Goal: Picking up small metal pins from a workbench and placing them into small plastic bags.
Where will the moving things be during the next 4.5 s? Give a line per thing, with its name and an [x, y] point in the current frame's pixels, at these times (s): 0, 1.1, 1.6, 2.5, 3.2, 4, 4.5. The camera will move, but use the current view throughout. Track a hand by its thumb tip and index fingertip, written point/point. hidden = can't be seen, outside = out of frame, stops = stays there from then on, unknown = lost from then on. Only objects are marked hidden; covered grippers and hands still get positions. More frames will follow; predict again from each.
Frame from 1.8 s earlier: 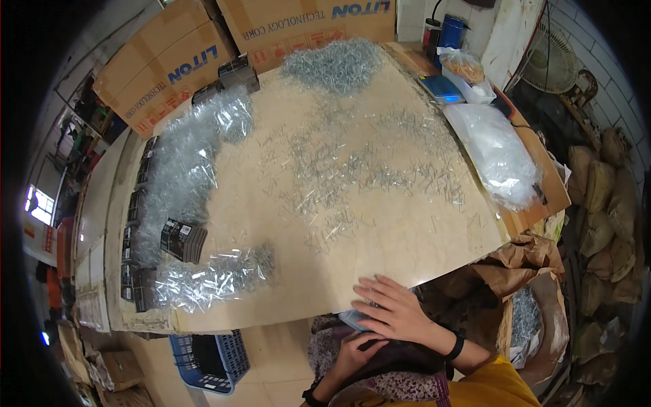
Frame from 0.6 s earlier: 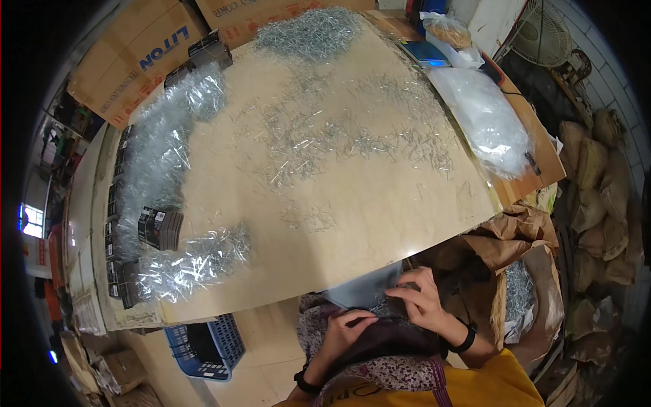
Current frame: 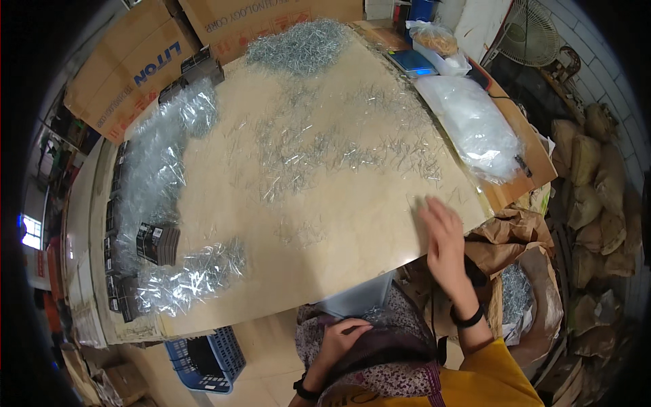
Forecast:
small clear plastic bag: [374, 318] [376, 316] [373, 325] [311, 269] [292, 270] [280, 254] [287, 262]
left hand: [367, 329]/[369, 325] [369, 329]/[369, 325] [367, 336]/[369, 332] [313, 274]/[293, 252] [306, 260]/[279, 231] [278, 259]/[258, 243] [297, 261]/[271, 238]
right hand: [437, 237]/[424, 209] [385, 317]/[385, 300] [385, 330]/[374, 327] [333, 222]/[326, 203] [310, 269]/[294, 255] [322, 215]/[317, 197] [293, 251]/[285, 241]

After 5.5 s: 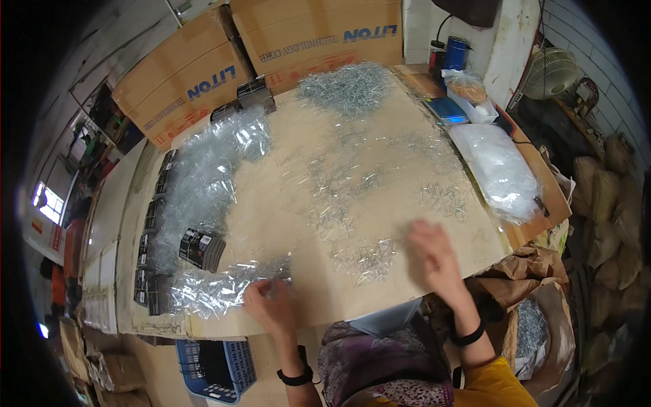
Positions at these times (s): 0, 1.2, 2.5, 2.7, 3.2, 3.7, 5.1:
small clear plastic bag: [275, 280] [283, 269] stops
small clear plastic bag: hidden [414, 312] [392, 345] [397, 340] [398, 344] [403, 341] [397, 349]
bunch of small metal pins: [366, 259] [366, 259] [366, 259] [369, 260] [375, 295] [401, 342] [396, 352]
left hand: [276, 287]/[264, 282] [409, 324]/[402, 307] [378, 355]/[383, 351] [388, 350]/[389, 346] [392, 353]/[390, 348] [394, 358]/[392, 353] [390, 361]/[391, 357]
right hand: [428, 254]/[409, 236] [434, 309]/[437, 309] [397, 315]/[415, 285] [352, 286]/[368, 234] [366, 304]/[367, 275] [415, 335]/[412, 327] [406, 359]/[395, 357]

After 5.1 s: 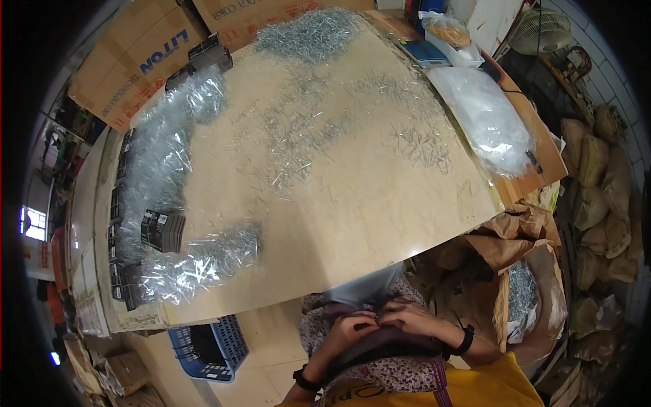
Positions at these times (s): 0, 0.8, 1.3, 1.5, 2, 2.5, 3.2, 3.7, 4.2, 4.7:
small clear plastic bag: [379, 316] [248, 242] [238, 242] [248, 240] stops
small clear plastic bag: hidden hidden hidden hidden hidden [485, 201] [379, 318] [371, 306] [374, 308] [376, 304]
bunch of small metal pins: [379, 316] [250, 241] [243, 242] [252, 240] hidden hidden hidden hidden hidden hidden
bunch of small metal pins: hidden [290, 160] [332, 157] [354, 181] [355, 195] stops
left hand: [373, 328]/[374, 324] [272, 248]/[260, 247] [250, 249]/[248, 231] [260, 249]/[257, 235] [301, 276]/[303, 264] [338, 294]/[340, 281] [368, 316]/[369, 314] [364, 314]/[357, 310] [359, 313]/[363, 308] [363, 318]/[371, 310]
right hand: [391, 325]/[379, 323] [327, 211]/[312, 178] [331, 181]/[323, 151] [366, 214]/[352, 185] [491, 175]/[494, 165] [493, 209]/[492, 204] [385, 309]/[383, 309] [383, 305]/[388, 298] [382, 299]/[389, 294] [367, 196]/[358, 175]

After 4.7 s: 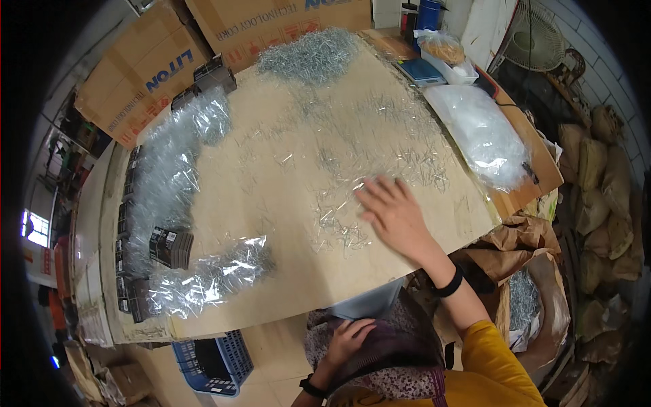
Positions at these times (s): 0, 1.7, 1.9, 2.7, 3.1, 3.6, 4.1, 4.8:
bunch of small metal pins: [354, 212] [342, 253] [352, 272] [381, 324] [383, 319] stops
right hand: [366, 217]/[357, 196] [332, 280]/[326, 233] [356, 302]/[345, 255] [340, 299]/[331, 266] [407, 309]/[385, 308] [395, 325]/[387, 310] [359, 277]/[354, 253] [401, 323]/[393, 311]

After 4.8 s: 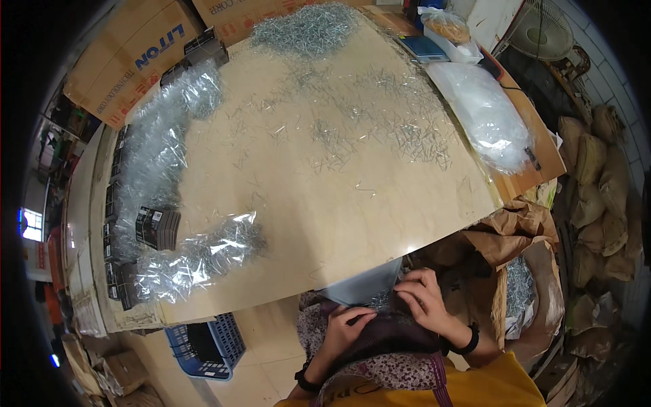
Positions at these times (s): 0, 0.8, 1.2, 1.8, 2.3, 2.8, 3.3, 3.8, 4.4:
small clear plastic bag: [381, 304] [378, 313] [362, 278] [342, 252] [289, 232] [231, 234] [242, 233] stops
small clear plastic bag: hidden hidden hidden hidden hidden hidden [471, 192] [377, 301] [369, 306]
bunch of small metal pins: [381, 302] [377, 315] [361, 275] [343, 250] [287, 234] [231, 234] hidden hidden hidden
bunch of small metal pins: hidden hidden hidden [416, 140] [415, 144] [374, 189] stops
left hand: [371, 316]/[371, 311] [369, 325]/[370, 314] [356, 287]/[350, 262] [355, 264]/[340, 234] [298, 235]/[285, 225] [237, 238]/[210, 229] [310, 275]/[293, 257] [368, 303]/[365, 298] [357, 313]/[354, 308]
right hand: [399, 306]/[390, 294] [392, 316]/[382, 315] [368, 277]/[364, 262] [359, 239]/[359, 233] [390, 169]/[399, 139] [497, 162]/[502, 152] [479, 208]/[477, 208] [385, 297]/[381, 286] [382, 308]/[385, 300]

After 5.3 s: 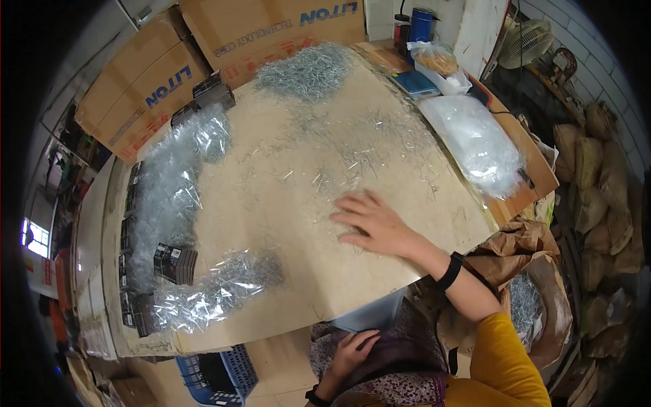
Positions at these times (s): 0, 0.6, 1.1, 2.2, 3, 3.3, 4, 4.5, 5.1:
small clear plastic bag: [380, 330] [382, 332] [384, 333] [387, 333] [377, 330] [339, 291] [274, 267] [261, 264] [268, 267]
bunch of small metal pins: [361, 226] [357, 254] [355, 298] [386, 330] [378, 332] [338, 293] [275, 270] [261, 265] [268, 268]
bunch of small metal pins: hidden hidden hidden hidden hidden [279, 161] [286, 139] [367, 209] [370, 221]
left hand: [375, 342]/[377, 335] [378, 340]/[377, 334] [378, 342]/[378, 335] [382, 346]/[383, 341] [365, 332]/[367, 326] [341, 297]/[332, 280] [298, 277]/[287, 261] [281, 273]/[279, 268] [311, 308]/[302, 293]
right hand: [342, 243]/[334, 216] [354, 262]/[352, 236] [348, 302]/[351, 264] [394, 337]/[393, 325] [389, 322]/[387, 320] [359, 263]/[349, 241] [270, 166]/[274, 145] [359, 236]/[346, 200] [483, 216]/[485, 212]

